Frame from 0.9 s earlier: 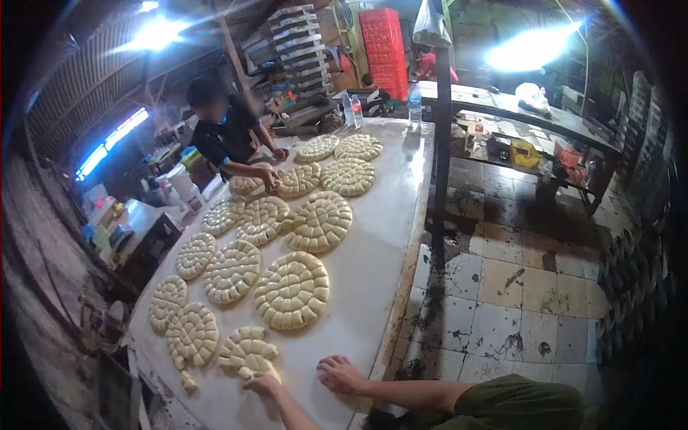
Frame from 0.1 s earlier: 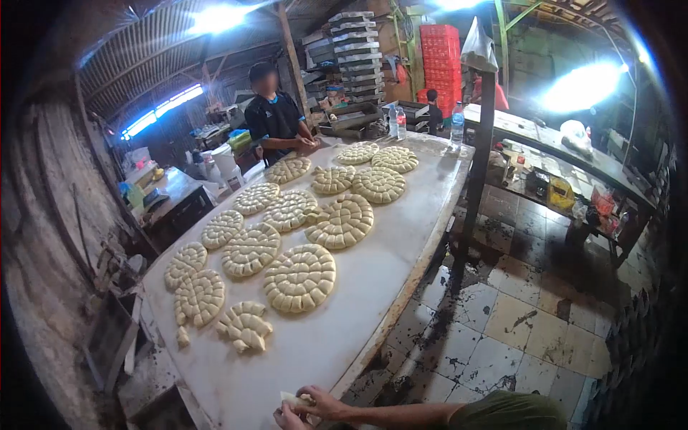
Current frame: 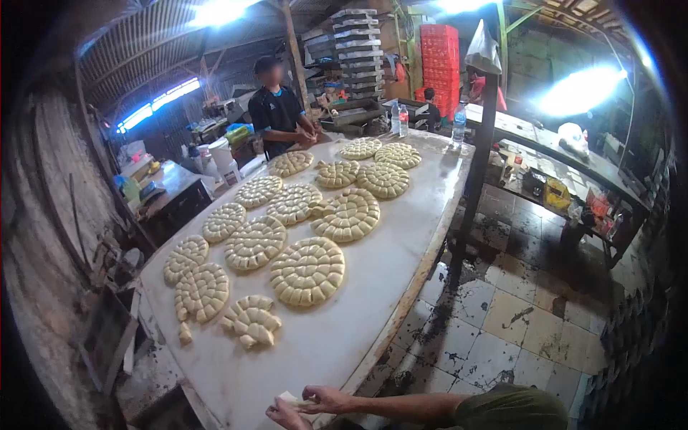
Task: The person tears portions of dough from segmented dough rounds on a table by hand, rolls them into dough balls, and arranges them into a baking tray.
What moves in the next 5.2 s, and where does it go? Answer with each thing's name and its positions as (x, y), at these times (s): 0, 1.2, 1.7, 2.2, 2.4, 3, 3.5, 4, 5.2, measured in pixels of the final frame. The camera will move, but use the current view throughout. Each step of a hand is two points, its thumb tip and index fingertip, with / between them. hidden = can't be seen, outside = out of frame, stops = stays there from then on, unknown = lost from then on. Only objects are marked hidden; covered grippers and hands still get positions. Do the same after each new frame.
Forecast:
pale dough ball: (287, 399) hidden hidden hidden hidden hidden hidden outside outside
pale dough ball: (303, 404) hidden hidden hidden hidden hidden hidden outside outside

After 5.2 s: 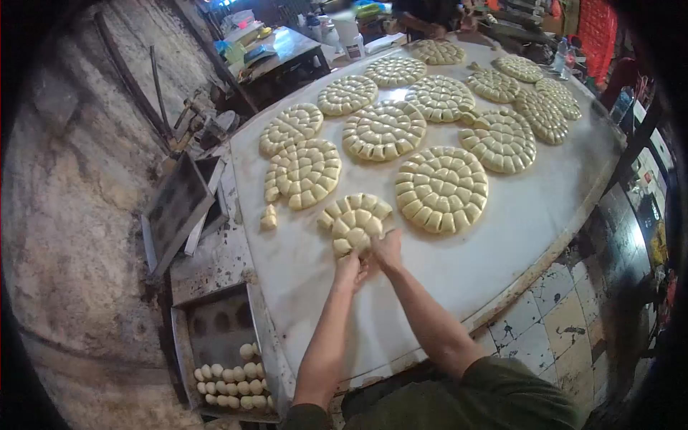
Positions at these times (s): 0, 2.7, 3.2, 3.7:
left hand: (354, 242)/(356, 246) (356, 332)/(349, 328) unknown
right hand: (376, 226)/(383, 227) (418, 317)/(417, 308) unknown

